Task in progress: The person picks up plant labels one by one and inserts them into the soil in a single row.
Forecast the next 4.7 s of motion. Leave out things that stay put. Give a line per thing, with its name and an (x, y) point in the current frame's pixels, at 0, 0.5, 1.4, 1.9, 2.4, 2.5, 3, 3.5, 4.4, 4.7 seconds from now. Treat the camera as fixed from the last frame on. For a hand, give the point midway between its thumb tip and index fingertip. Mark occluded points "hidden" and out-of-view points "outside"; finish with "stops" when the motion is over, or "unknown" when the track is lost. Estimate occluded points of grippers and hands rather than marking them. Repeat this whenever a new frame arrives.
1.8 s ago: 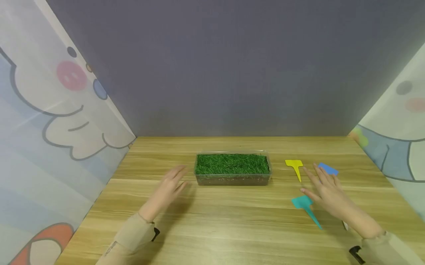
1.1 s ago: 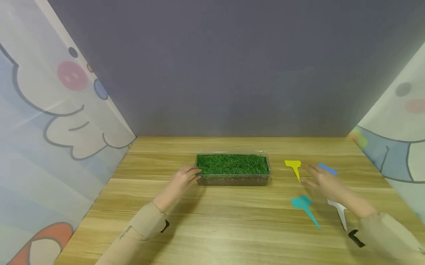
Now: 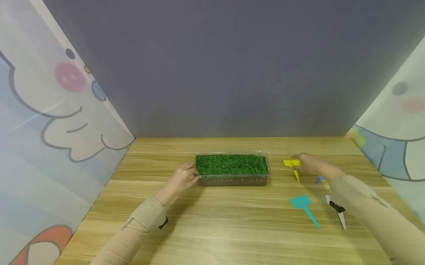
yellow plant label: (294, 166) (294, 167) (294, 167) (294, 167) (295, 168) (295, 168) (294, 167) (295, 164) (297, 158) (295, 154)

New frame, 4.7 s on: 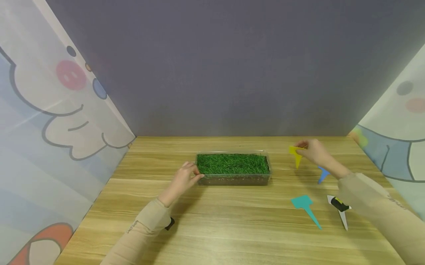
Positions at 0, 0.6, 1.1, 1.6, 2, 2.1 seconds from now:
yellow plant label: (297, 154) (287, 149) (272, 144) (250, 148) (240, 150) (237, 150)
right hand: (299, 149) (289, 144) (274, 140) (250, 145) (239, 147) (236, 148)

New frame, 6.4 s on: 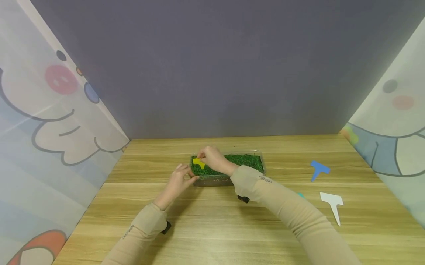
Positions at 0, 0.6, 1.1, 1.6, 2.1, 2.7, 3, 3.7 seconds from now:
right hand: (196, 162) (198, 160) (210, 160) (235, 165) (257, 163) (283, 161) (295, 161) (316, 161)

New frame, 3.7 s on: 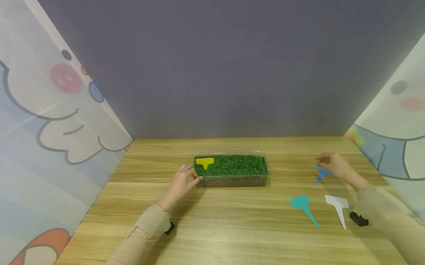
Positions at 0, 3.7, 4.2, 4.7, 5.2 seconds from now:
blue plant label: (323, 172) hidden hidden hidden (307, 158)

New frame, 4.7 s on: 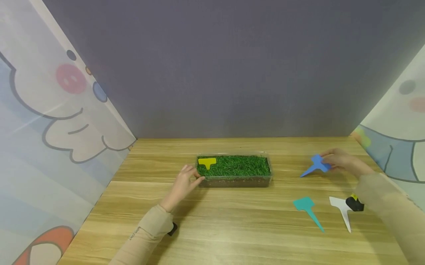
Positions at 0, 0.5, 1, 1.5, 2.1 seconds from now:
blue plant label: hidden (311, 159) (305, 155) (296, 147) (284, 140)

